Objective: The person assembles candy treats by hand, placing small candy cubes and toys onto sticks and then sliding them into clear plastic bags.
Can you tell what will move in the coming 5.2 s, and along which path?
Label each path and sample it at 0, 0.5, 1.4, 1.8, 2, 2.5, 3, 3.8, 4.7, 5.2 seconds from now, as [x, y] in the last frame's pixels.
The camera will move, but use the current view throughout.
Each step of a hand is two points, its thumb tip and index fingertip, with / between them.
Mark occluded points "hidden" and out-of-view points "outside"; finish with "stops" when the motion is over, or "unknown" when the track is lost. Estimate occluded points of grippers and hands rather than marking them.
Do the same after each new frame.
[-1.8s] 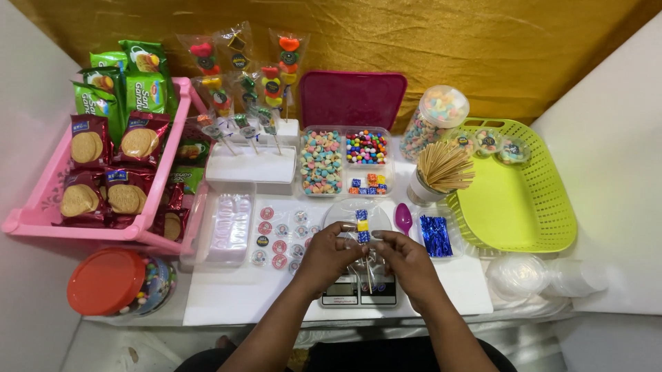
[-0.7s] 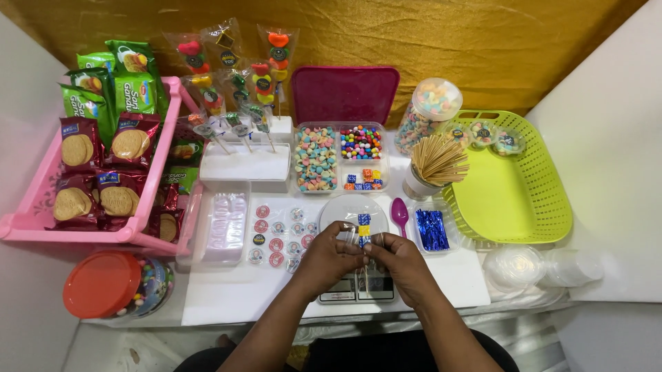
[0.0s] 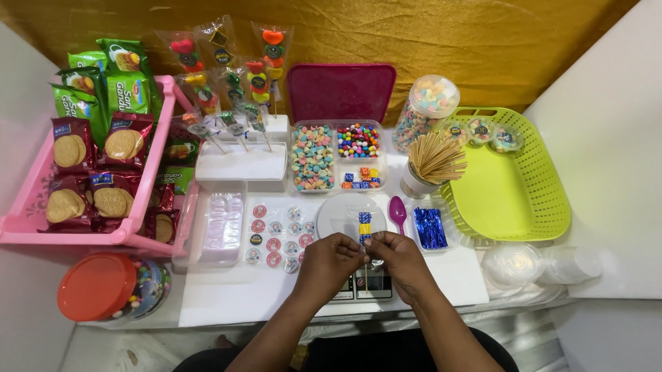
candy cube skewer in clear bag: [365, 240] [363, 239] [359, 237] [363, 240] [362, 239] [361, 237] [359, 240] [349, 229] [348, 227] [361, 232]
blue twist tie: hidden hidden hidden hidden hidden hidden hidden hidden [421, 207] [368, 238]
left hand: [369, 261]/[360, 253] [368, 259]/[361, 253] [365, 250]/[359, 250] [367, 252]/[360, 253] [365, 250]/[360, 251] [363, 251]/[352, 231] [364, 249]/[359, 245] [351, 236]/[351, 233] [353, 237]/[354, 234] [363, 244]/[356, 232]
right hand: [364, 241]/[368, 247] [362, 242]/[364, 245] [366, 246]/[365, 245] [365, 249]/[363, 245] [364, 249]/[362, 248] [362, 257]/[362, 245] [361, 258]/[371, 250] [439, 224]/[435, 218] [433, 213]/[428, 208] [368, 239]/[372, 232]

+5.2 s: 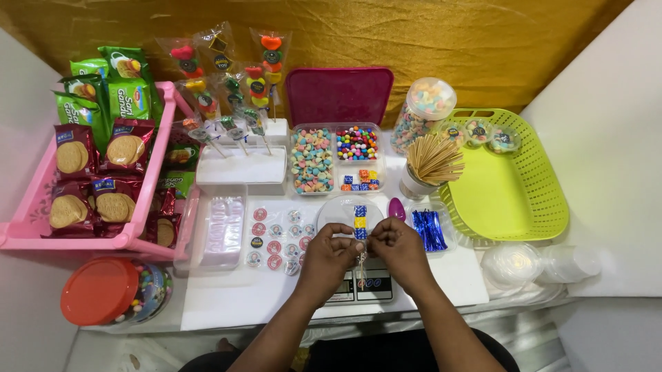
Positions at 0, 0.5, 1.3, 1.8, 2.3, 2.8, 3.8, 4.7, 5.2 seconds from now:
right hand: [367, 241]/[372, 234] [362, 239]/[371, 225] [365, 241]/[375, 223] [369, 243]/[372, 228] [364, 249]/[342, 251] [361, 249]/[359, 245] [364, 239]/[358, 233] [363, 238]/[365, 232] [370, 235]/[383, 229]

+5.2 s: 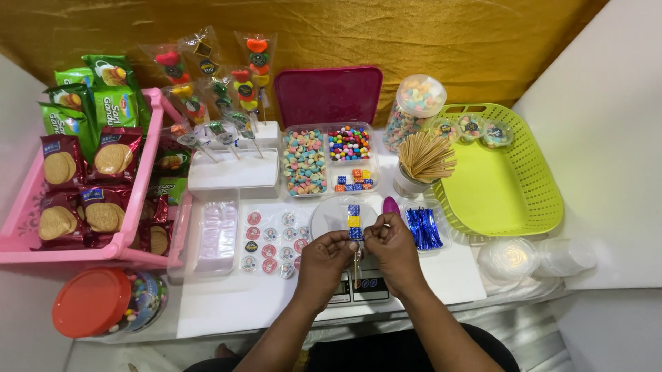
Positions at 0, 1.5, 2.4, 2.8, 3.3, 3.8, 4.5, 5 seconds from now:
candy cube skewer in clear bag: [355, 234] [347, 230] [347, 229] [348, 229] [353, 232] [341, 228] stops
left hand: [357, 245]/[355, 236] [349, 241]/[346, 237] [348, 241]/[345, 235] [350, 242]/[345, 235] [353, 244]/[350, 237] [343, 238]/[340, 234] [347, 240]/[344, 235] [345, 240]/[345, 226]
right hand: [364, 236]/[376, 229] [366, 241]/[358, 237] [357, 240]/[352, 236] [360, 239]/[356, 234] [362, 238]/[361, 233] [354, 242]/[353, 233] [368, 239]/[365, 225] [353, 244]/[350, 235]

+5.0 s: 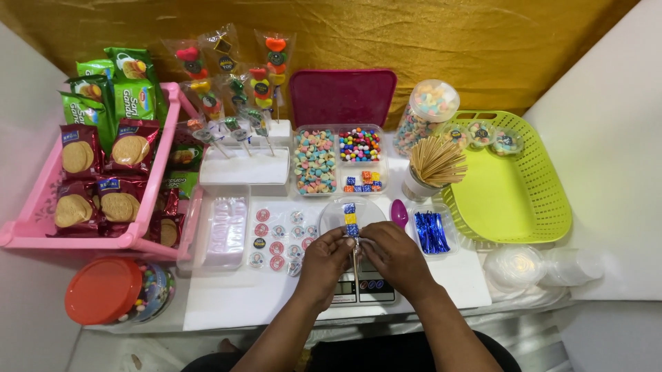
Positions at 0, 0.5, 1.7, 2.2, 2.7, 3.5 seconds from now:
right hand: [362, 245]/[360, 235] [367, 240]/[365, 237] [368, 242]/[368, 249] [363, 241]/[359, 239] [370, 238]/[365, 245] [366, 240]/[365, 244]

